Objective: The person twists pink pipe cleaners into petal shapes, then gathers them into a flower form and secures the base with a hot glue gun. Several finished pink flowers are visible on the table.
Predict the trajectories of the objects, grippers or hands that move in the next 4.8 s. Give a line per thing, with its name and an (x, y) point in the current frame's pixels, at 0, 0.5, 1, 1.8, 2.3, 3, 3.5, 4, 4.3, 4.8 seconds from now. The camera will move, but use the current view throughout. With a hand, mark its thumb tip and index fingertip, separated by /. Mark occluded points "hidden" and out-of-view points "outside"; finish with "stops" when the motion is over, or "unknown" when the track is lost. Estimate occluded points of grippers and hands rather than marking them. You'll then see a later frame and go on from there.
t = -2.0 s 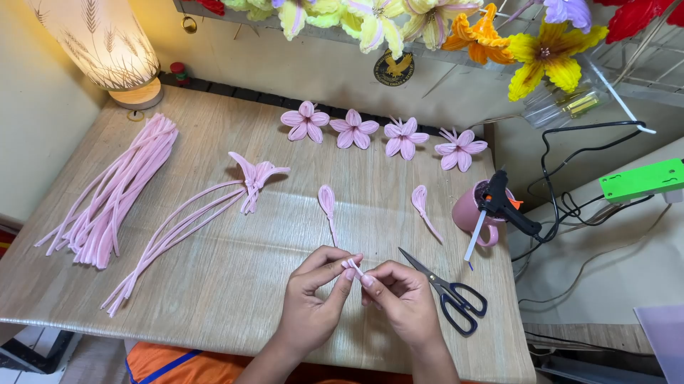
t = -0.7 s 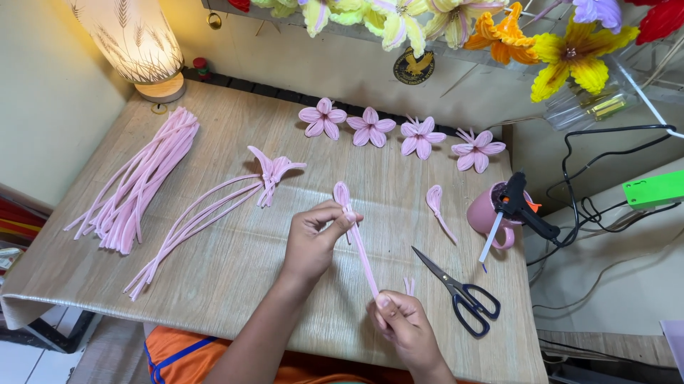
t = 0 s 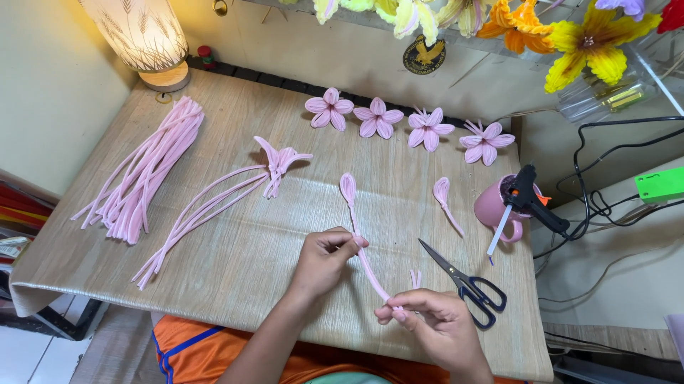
folded pink pipe cleaner: (372, 277) (382, 274) (382, 282) (394, 285) (396, 281) (397, 281) stops
small bunch of pink pipe cleaners: (192, 217) (192, 217) (192, 217) (192, 217) (192, 217) (188, 218) (188, 219) (220, 233) (228, 224) (212, 223)
left hand: (361, 241)/(369, 242) (381, 269)/(382, 289) (383, 276)/(375, 284) (392, 291)/(403, 304) (387, 290)/(399, 300) (213, 206)/(218, 200) (204, 224)/(220, 207) (200, 205)/(201, 212) (204, 202)/(211, 201) (193, 199)/(180, 186)
right hand: (395, 313)/(387, 306) (382, 276)/(379, 268) (386, 281)/(388, 278) (394, 279)/(409, 294) (402, 275)/(416, 286) (404, 265)/(410, 252) (412, 262)/(413, 259) (422, 259)/(420, 258) (410, 258)/(408, 257) (401, 263)/(398, 262)

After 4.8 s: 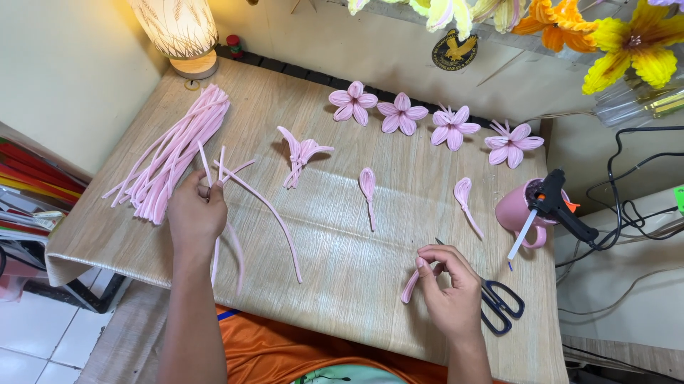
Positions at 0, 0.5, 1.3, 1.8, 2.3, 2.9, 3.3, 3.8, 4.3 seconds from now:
long pink pipe cleaner: (221, 213) (329, 277) (344, 274) (380, 262) (381, 258) (381, 269) (383, 269) (374, 257) (374, 264)
left hand: (217, 184)/(205, 171) (325, 230)/(336, 228) (338, 236)/(348, 236) (374, 268)/(380, 287) (379, 258)/(389, 251) (388, 268)/(388, 288) (394, 268)/(387, 293) (368, 221)/(378, 220) (361, 221)/(369, 219)
right hand: (420, 260)/(417, 259) (335, 315)/(329, 301) (343, 342)/(343, 333) (377, 246)/(367, 247) (382, 264)/(371, 276) (381, 288)/(375, 308) (377, 284)/(370, 305) (395, 291)/(394, 316) (407, 296)/(383, 310)

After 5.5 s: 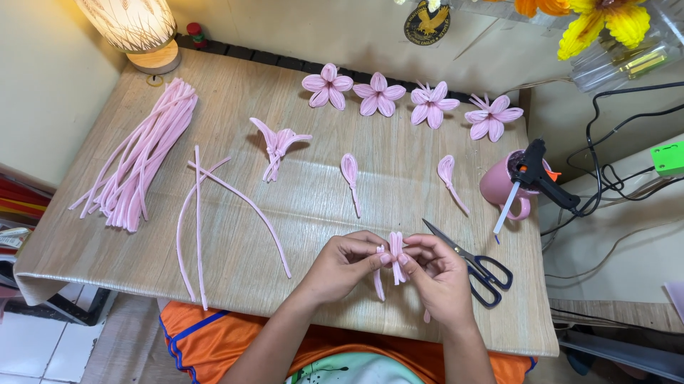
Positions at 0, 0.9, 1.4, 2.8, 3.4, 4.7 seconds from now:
folded pink pipe cleaner: (398, 256) (386, 269) (392, 271) (403, 261) (400, 257) (379, 271)
long pink pipe cleaner: (379, 275) (374, 278) (375, 279) (385, 273) (381, 258) (365, 253)
left hand: (389, 258)/(395, 260) (383, 259)/(389, 262) (382, 270)/(389, 270) (375, 251)/(388, 252) (379, 246)/(390, 242) (362, 229)/(371, 222)
right hand: (400, 259)/(403, 242) (390, 277)/(394, 260) (402, 276)/(401, 275) (409, 265)/(415, 260) (400, 263)/(409, 271) (392, 278)/(385, 269)

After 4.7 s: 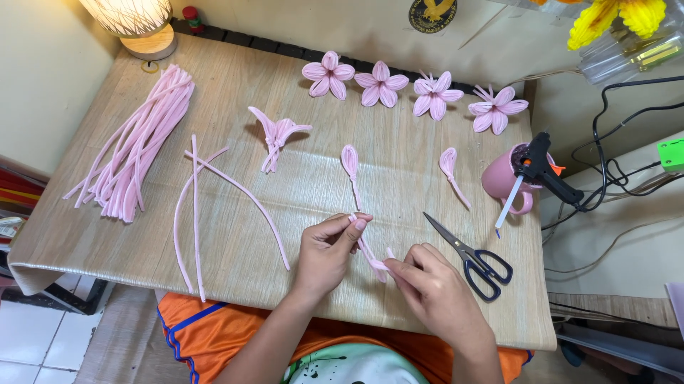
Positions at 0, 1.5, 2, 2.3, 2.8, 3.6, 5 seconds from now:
folded pink pipe cleaner: (381, 267) (378, 238) (377, 242) (368, 249) (360, 255) (344, 255) (358, 261)
long pink pipe cleaner: (366, 247) (365, 234) (365, 235) (350, 229) (340, 230) (328, 226) (350, 237)
short pink pipe cleaner piece: hidden hidden hidden hidden hidden (431, 299) (383, 270)
left hand: (363, 223)/(372, 216) (357, 217)/(368, 209) (354, 216)/(367, 212) (330, 200)/(338, 191) (314, 187)/(324, 182) (309, 183)/(321, 181) (344, 200)/(348, 226)
right hand: (393, 273)/(386, 264) (397, 257)/(398, 257) (393, 262)/(398, 265) (390, 272)/(394, 285) (376, 281)/(393, 299) (440, 291)/(416, 280) (374, 272)/(374, 270)

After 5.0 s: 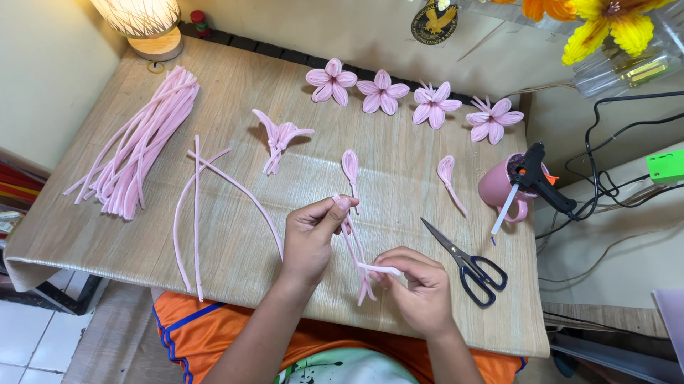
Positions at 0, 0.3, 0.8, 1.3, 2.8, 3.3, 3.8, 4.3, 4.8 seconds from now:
folded pink pipe cleaner: (358, 261) (356, 257) (355, 259) (353, 249) (370, 268) (367, 239) (362, 229) (363, 227) (384, 249)
long pink pipe cleaner: (351, 238) (350, 236) (343, 232) (338, 228) (340, 229) (336, 214) (331, 209) (333, 208) (345, 223)
short pink pipe cleaner piece: (383, 271) (363, 270) (364, 279) (366, 267) hidden hidden hidden hidden hidden
left hand: (346, 201)/(349, 228) (344, 202)/(352, 220) (332, 198)/(344, 197) (324, 195)/(335, 191) (365, 265)/(366, 255) (375, 242)/(370, 235) (374, 233)/(369, 225) (375, 232)/(371, 222) (383, 244)/(380, 238)
right hand: (373, 273)/(373, 271) (369, 268)/(364, 266) (368, 282)/(365, 255) (365, 273)/(352, 279) (382, 285)/(392, 302) (373, 256)/(378, 239) (381, 242)/(378, 233) (387, 237)/(379, 232) (391, 248)/(399, 270)

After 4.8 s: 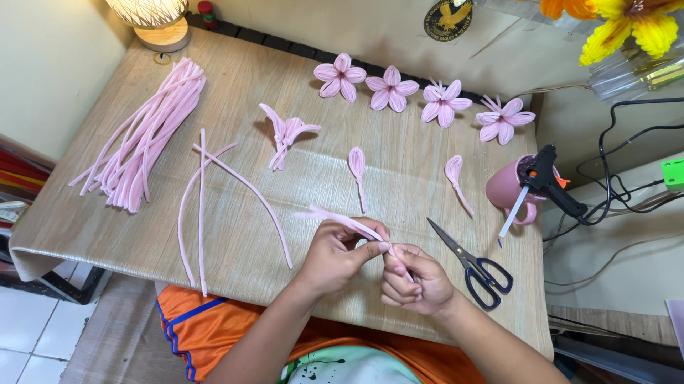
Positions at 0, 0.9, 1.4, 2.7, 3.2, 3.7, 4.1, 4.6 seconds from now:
folded pink pipe cleaner: (389, 250) (372, 234) (362, 241) (393, 262) (385, 257) (394, 260) stops
long pink pipe cleaner: (351, 223) (343, 221) (337, 223) (353, 251) stops
left hand: (389, 245)/(386, 239) (379, 236)/(378, 229) (344, 222)/(340, 217) (379, 281)/(376, 251) (376, 286)/(385, 255) stops
right hand: (397, 249)/(404, 271) (389, 241)/(386, 251) (381, 253)/(378, 266) (404, 270)/(406, 263) (406, 271)/(403, 262) (414, 271)/(411, 262) (413, 273)/(412, 268) (409, 274)/(415, 270)

